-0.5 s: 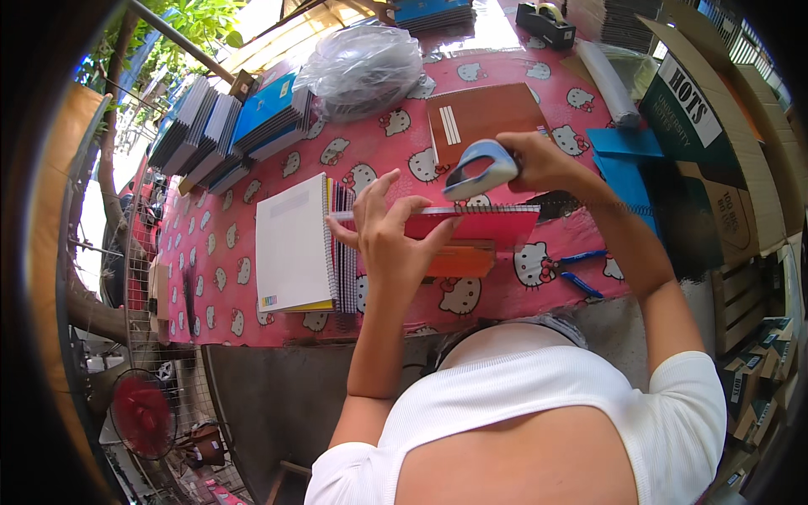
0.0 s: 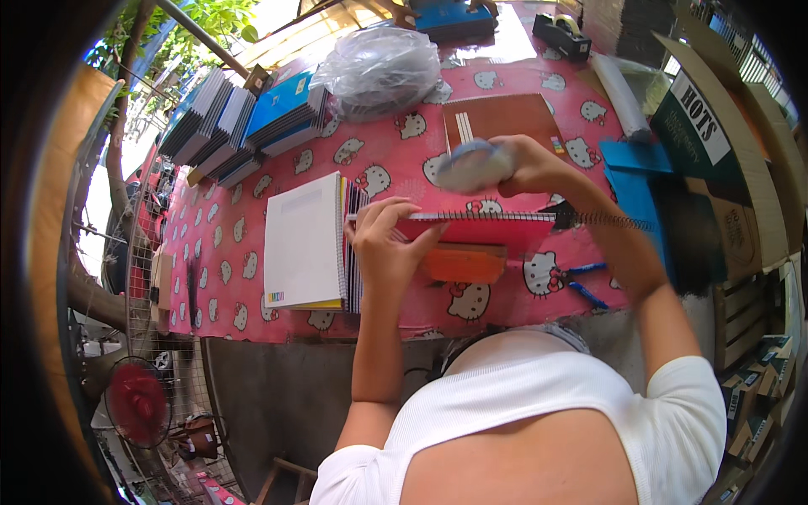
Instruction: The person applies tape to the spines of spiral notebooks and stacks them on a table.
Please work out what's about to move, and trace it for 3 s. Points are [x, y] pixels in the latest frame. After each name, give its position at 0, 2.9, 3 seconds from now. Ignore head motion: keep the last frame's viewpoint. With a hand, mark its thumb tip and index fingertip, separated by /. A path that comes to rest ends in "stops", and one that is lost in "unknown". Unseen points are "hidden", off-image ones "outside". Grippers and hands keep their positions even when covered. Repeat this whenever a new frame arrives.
red spiral notebook: [461, 231] [406, 176] [373, 176]
blue and white slide sandal: [475, 167] [494, 190] [494, 190]
blue-handled pliers: [577, 280] [548, 261] [553, 267]
left hand: [439, 229]/[415, 212] [350, 216]/[332, 235] [302, 233]/[292, 248]
right hand: [498, 196]/[472, 170] [539, 274]/[544, 251] [546, 277]/[548, 254]

